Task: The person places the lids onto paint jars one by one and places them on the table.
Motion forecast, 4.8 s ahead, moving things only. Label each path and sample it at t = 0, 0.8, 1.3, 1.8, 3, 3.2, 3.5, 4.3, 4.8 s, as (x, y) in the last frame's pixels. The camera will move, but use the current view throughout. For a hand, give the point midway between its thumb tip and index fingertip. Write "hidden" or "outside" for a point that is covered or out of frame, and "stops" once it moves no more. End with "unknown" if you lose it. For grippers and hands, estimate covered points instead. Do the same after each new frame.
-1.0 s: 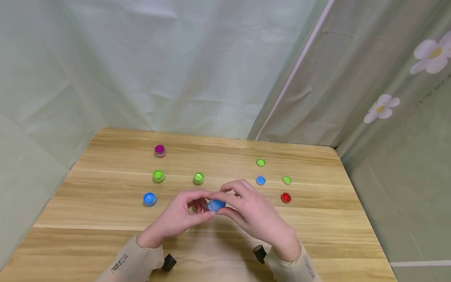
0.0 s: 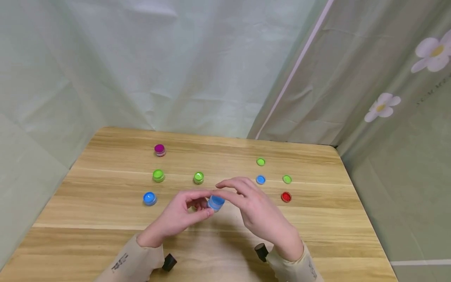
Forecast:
left hand: (207, 204) (206, 207) (208, 207) (208, 207) (206, 208) (207, 209) (207, 209) (210, 213) (204, 212)
right hand: (216, 195) (210, 199) (207, 206) (213, 199) (207, 204) (206, 207) (205, 209) (206, 209) (202, 210)

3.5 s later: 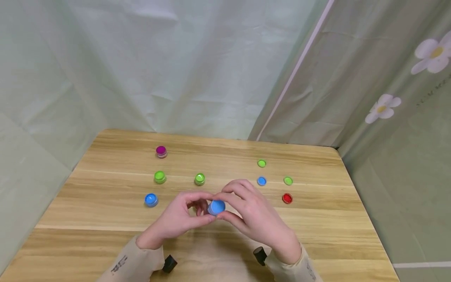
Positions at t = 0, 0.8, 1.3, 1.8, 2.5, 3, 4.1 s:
small blue paint jar: (214, 209) (216, 211) (212, 211) (213, 208) (203, 204) (180, 171) (174, 153)
blue jar lid: (218, 207) (220, 208) (215, 207) (214, 205) (200, 200) (176, 168) (172, 150)
left hand: (208, 210) (211, 214) (205, 213) (207, 211) (197, 202) (173, 172) (167, 151)
right hand: (206, 210) (207, 209) (203, 211) (203, 208) (222, 190) (232, 184) (242, 194)

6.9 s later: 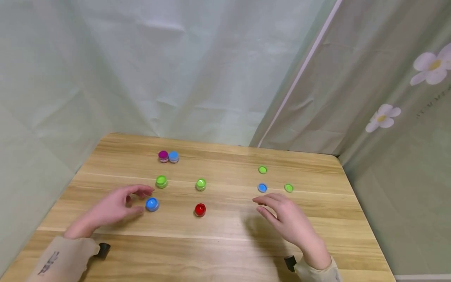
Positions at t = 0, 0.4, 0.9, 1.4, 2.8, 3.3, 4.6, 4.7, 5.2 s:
small blue paint jar: (152, 204) (152, 204) (152, 204) (151, 203) (199, 174) (204, 178) (217, 189) (218, 190) (219, 194)
blue jar lid: (262, 188) (262, 188) (262, 188) (262, 188) (262, 188) (260, 188) (233, 181) (231, 183) (225, 188)
left hand: (142, 200) (146, 205) (147, 205) (146, 204) (193, 177) (197, 179) (210, 191) (211, 193) (213, 193)
right hand: (248, 206) (250, 209) (251, 211) (254, 209) (250, 188) (249, 186) (220, 184) (219, 184) (214, 188)

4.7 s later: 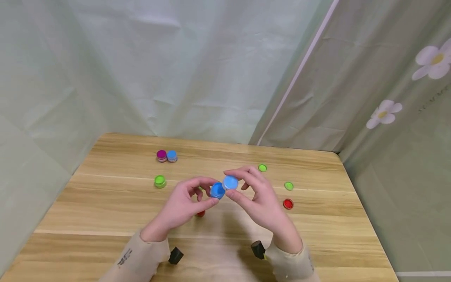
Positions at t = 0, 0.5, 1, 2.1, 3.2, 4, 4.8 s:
small blue paint jar: (217, 190) (219, 194) (219, 194) (220, 198) stops
blue jar lid: (230, 183) (224, 188) (224, 189) (225, 194) (222, 194) (224, 195) (220, 196)
right hand: (218, 184) (213, 188) (213, 190) (214, 199) (216, 193) (213, 199) (211, 196)

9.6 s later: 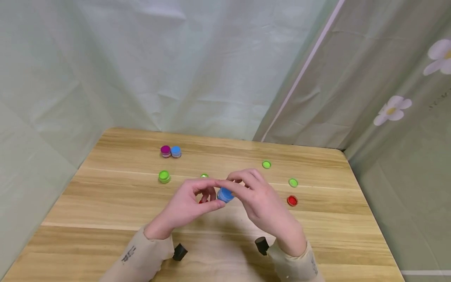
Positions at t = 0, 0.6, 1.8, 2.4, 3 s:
small blue paint jar: (224, 197) (223, 201) (221, 197) (220, 195) (198, 171)
blue jar lid: (227, 193) (225, 197) (223, 195) (221, 192) (194, 168)
left hand: (218, 196) (217, 200) (216, 199) (215, 196) (193, 173)
right hand: (217, 186) (213, 196) (212, 195) (213, 187) (236, 175)

